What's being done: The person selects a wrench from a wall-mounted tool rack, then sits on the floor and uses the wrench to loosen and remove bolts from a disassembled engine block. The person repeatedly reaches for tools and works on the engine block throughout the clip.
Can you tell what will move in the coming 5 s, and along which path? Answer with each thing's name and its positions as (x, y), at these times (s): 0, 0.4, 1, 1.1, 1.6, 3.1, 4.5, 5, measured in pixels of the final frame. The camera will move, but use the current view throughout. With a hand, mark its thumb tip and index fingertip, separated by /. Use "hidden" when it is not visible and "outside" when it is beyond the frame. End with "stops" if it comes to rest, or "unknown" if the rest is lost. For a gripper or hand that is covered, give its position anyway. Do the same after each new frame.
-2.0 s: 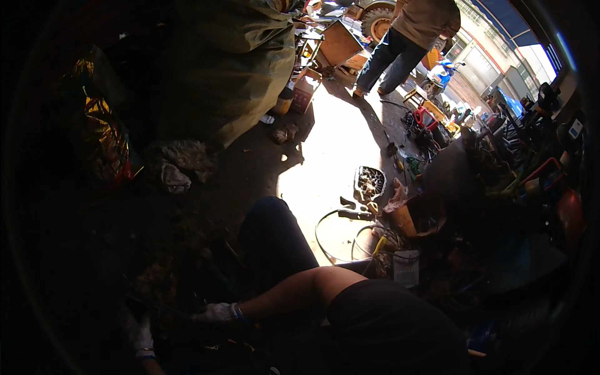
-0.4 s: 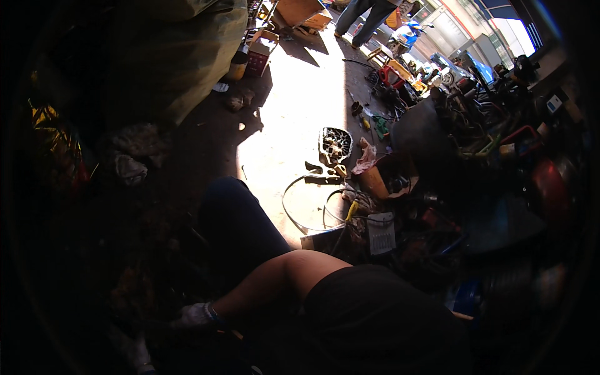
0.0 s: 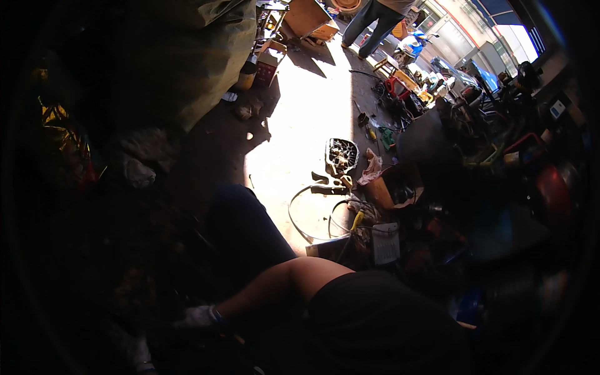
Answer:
right hand: (182, 337)/(177, 331) (181, 333)/(179, 331) (179, 332)/(179, 333) (179, 332)/(179, 333) (184, 336)/(179, 331) (189, 331)/(183, 326) (195, 342)/(175, 328) (182, 332)/(177, 328)

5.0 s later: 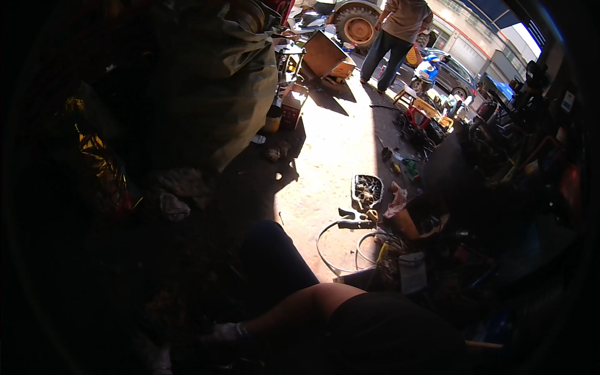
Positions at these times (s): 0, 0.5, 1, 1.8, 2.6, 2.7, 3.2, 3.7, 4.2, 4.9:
long dark ring wrench: hidden hidden hidden (192, 305) (238, 327) (246, 324) (247, 327) stops
left hand: (170, 339)/(129, 323) (170, 338)/(128, 323) (166, 337)/(133, 328) (171, 331)/(135, 321) (173, 334)/(133, 318) (172, 334)/(133, 318) (171, 333)/(133, 319) (172, 335)/(134, 318) (163, 343)/(132, 324) (158, 347)/(134, 330)
right hand: (205, 349)/(200, 346) (205, 345)/(206, 348) (209, 353)/(200, 347) (205, 320)/(212, 319) (235, 332)/(231, 331) (241, 333)/(233, 328) (251, 340)/(239, 334) (239, 339)/(239, 337) (245, 340)/(237, 339) (235, 334)/(242, 335)

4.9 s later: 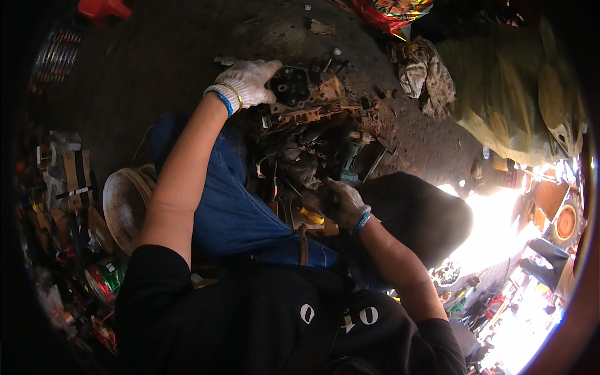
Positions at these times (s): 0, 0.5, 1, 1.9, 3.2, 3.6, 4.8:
long dark ring wrench: (334, 198) (331, 195) (330, 196) (319, 176) (302, 163) (300, 168) (300, 168)
metal-handled hammer: (377, 162) (377, 162) (377, 162) (377, 162) (377, 162) (377, 162) (361, 7)
left hand: (271, 99)/(276, 63) (271, 99)/(275, 63) (272, 99)/(276, 62) (290, 114)/(302, 57) (286, 80)/(295, 29) (281, 41)/(271, 36) (306, 67)/(298, 67)
right hand: (324, 186)/(323, 193) (327, 178)/(321, 185) (325, 179)/(321, 185) (318, 209)/(307, 191) (297, 190)/(306, 180) (344, 158)/(349, 156) (374, 23)/(390, 23)

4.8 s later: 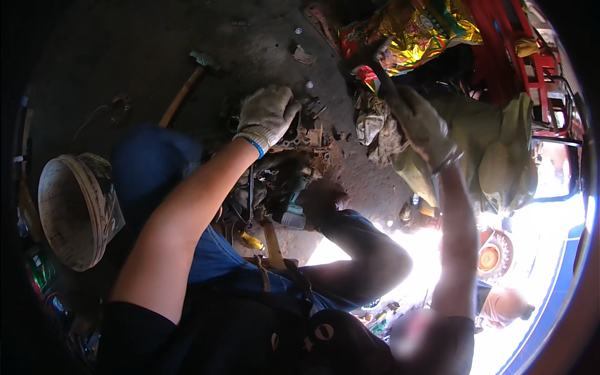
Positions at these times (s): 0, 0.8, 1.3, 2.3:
metal-handled hammer: (381, 73) (343, 87) (355, 94) (361, 94)
left hand: (297, 103)/(286, 98) (302, 112)/(292, 105) (301, 112)/(291, 106) (304, 124)/(297, 118)
right hand: (387, 95)/(393, 93) (353, 92)/(367, 92) (369, 98)/(378, 98) (378, 103)/(385, 104)

